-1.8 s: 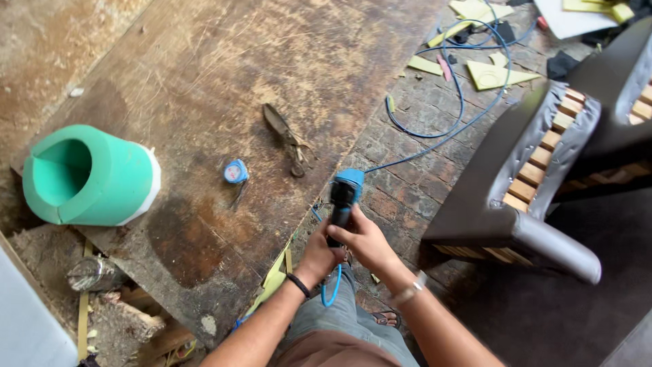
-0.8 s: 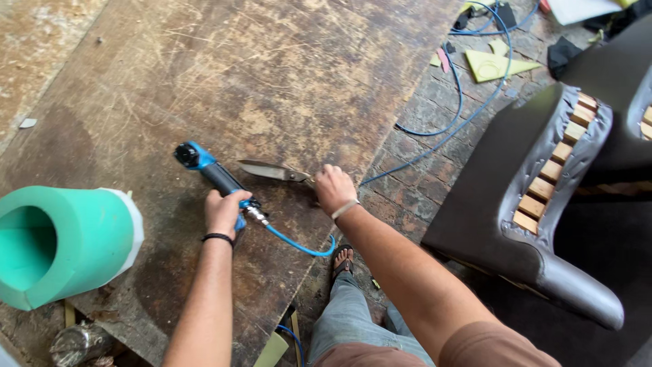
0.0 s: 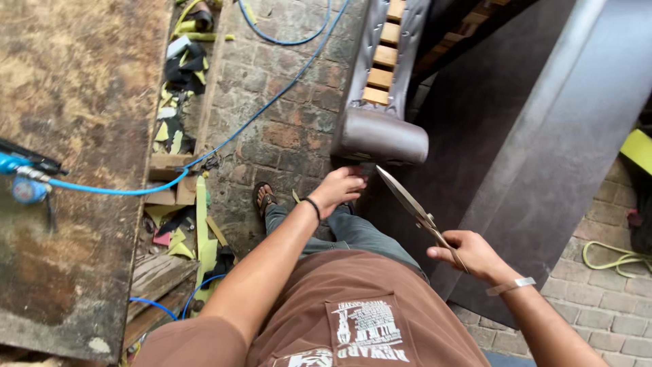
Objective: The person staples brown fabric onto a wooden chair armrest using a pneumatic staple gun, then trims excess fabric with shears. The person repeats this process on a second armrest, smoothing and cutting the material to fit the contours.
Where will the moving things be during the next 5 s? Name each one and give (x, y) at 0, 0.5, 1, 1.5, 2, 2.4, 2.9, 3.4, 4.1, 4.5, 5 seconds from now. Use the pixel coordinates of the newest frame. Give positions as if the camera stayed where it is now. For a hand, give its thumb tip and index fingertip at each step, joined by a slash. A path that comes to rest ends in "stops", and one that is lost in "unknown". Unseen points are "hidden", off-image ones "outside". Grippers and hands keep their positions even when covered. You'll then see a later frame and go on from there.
large metal shears: (424, 218) (458, 223) (467, 208) (470, 204) (481, 192) (441, 177) (476, 205) (455, 193) (425, 179) (420, 182) (430, 185)
left hand: (359, 178)/(363, 170) (396, 170)/(395, 162) (398, 170)/(399, 175) (402, 174)/(401, 181) (408, 182)/(401, 187) (408, 181)/(404, 186) (397, 175)/(392, 163) (397, 169)/(399, 171) (396, 173)/(397, 175) (384, 183)/(385, 183) (378, 196)/(372, 190)
right hand: (425, 250)/(441, 254) (464, 252)/(480, 252) (481, 234)/(495, 232) (482, 230)/(496, 231) (493, 213)/(530, 219) (450, 201)/(488, 203) (491, 232)/(512, 230) (465, 215)/(479, 215) (443, 208)/(459, 201) (436, 210)/(454, 204) (445, 209)/(469, 211)

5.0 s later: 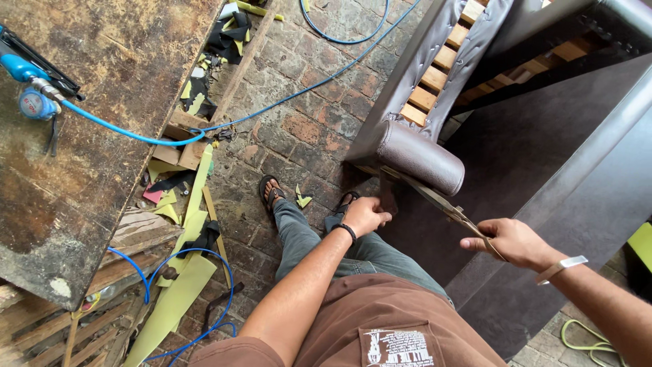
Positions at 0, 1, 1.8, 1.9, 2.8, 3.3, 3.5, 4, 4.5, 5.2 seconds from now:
large metal shears: (453, 213) (425, 190) (446, 220) (449, 230) (438, 241) (439, 216) (437, 211) (439, 210) (444, 223) (436, 223)
left hand: (392, 212)/(386, 205) (377, 169)/(376, 171) (381, 168)/(370, 147) (394, 160)/(385, 147) (388, 161)/(383, 160) (389, 150)/(386, 146) (391, 155)/(389, 150) (389, 152)/(383, 153) (385, 157)/(381, 154) (373, 160)/(371, 169)
right hand: (463, 243)/(486, 251) (432, 222)/(451, 227) (444, 246)/(463, 259) (442, 257)/(460, 273) (437, 274)/(444, 288) (450, 236)/(445, 266) (451, 231)/(444, 260) (449, 231)/(446, 258) (454, 246)/(448, 276) (445, 244)/(439, 273)

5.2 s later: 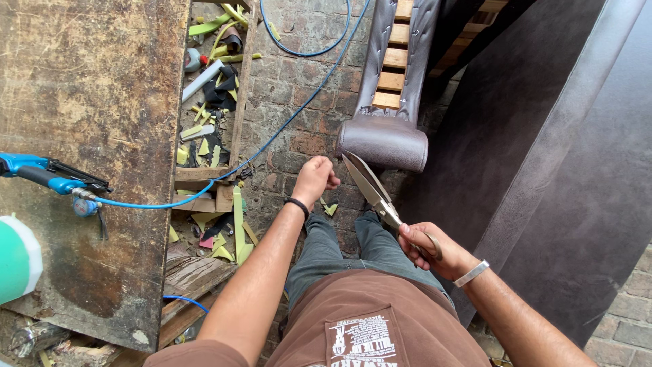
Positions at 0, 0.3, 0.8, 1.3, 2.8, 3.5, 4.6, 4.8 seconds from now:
large metal shears: (384, 208) (385, 207) (385, 201) (399, 213) (73, 222) (24, 242) hidden hidden
brown upholstered armrest: (390, 83) (390, 83) (390, 83) (390, 83) (390, 83) (390, 83) (403, 91) (403, 92)
left hand: (330, 160)/(332, 169) (336, 167)/(335, 173) (336, 167)/(335, 174) (338, 151)/(333, 136) (112, 223)/(111, 226) (112, 187)/(91, 175) (263, 121)/(266, 116) (286, 85)/(288, 83)
right hand: (404, 224)/(410, 251) (402, 224)/(412, 250) (390, 230)/(411, 238) (406, 241)/(422, 251) (195, 197)/(203, 185) (266, 215)/(279, 207) (365, 124)/(382, 123) (367, 124)/(383, 121)

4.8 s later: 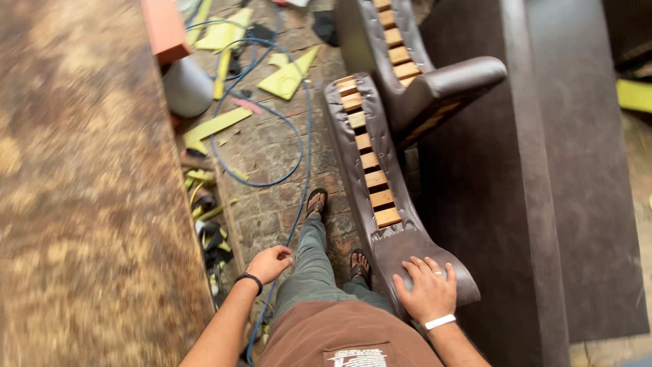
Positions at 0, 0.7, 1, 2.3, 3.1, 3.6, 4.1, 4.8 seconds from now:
large metal shears: hidden hidden hidden hidden outside outside outside (384, 236)
brown upholstered armrest: (385, 202) (402, 239) (400, 229) (266, 146) stops
left hand: (292, 259)/(289, 252) (324, 170)/(323, 167) (297, 210)/(295, 207) (239, 285)/(236, 280) outside outside outside (324, 185)/(332, 185)
right hand: (398, 274)/(407, 261) (483, 321)/(475, 336) (477, 308)/(460, 319) (327, 240)/(327, 242) (172, 365)/(178, 363) (188, 365)/(194, 365) outside (388, 266)/(403, 276)

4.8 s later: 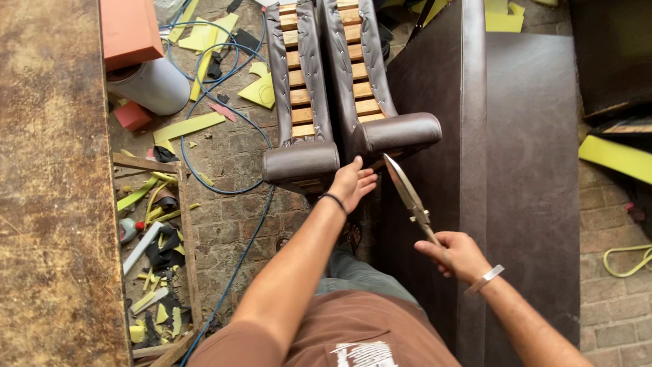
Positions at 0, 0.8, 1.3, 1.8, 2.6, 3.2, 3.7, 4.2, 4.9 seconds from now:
large metal shears: (419, 212) (422, 200) (424, 196) (423, 196) (415, 201) (350, 192) (353, 193) (343, 198) (341, 196)
left hand: (356, 156)/(362, 159) (359, 180)/(365, 184) (363, 157)/(370, 160) (363, 158)/(369, 162) (363, 179)/(363, 184) (283, 144)/(283, 137) (325, 149)/(327, 149) (343, 164)/(343, 162) (343, 165)/(341, 167)
right hand: (417, 244)/(431, 257) (426, 226)/(446, 236) (429, 222)/(448, 230) (429, 223)/(447, 231) (418, 227)/(436, 238) (346, 213)/(354, 227) (347, 212)/(348, 222) (335, 216)/(334, 228) (332, 206)/(330, 224)

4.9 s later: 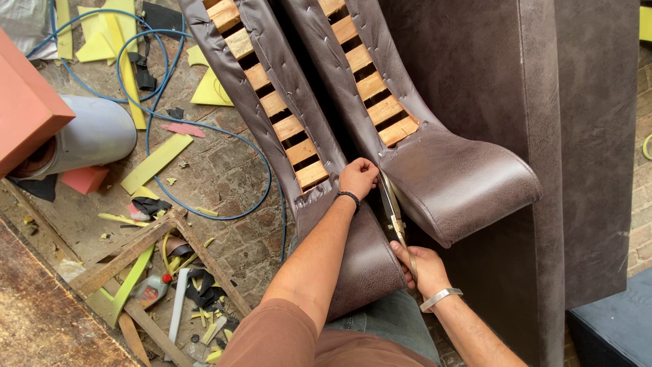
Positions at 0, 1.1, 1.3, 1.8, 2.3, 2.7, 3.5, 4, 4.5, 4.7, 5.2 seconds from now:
large metal shears: (397, 223) (467, 251) (498, 215) (447, 176) (435, 178) (398, 187) outside outside outside outside outside
left hand: (376, 169)/(375, 172) (364, 177)/(364, 181) (360, 176)/(359, 167) (349, 166)/(353, 164) (365, 200)/(360, 190) (265, 313)/(265, 299) outside outside outside outside outside
right hand: (393, 244)/(399, 265) (458, 289)/(463, 307) (482, 251)/(487, 270) (448, 214)/(457, 231) (438, 214)/(445, 226) (400, 231)/(411, 235) outside outside outside outside outside

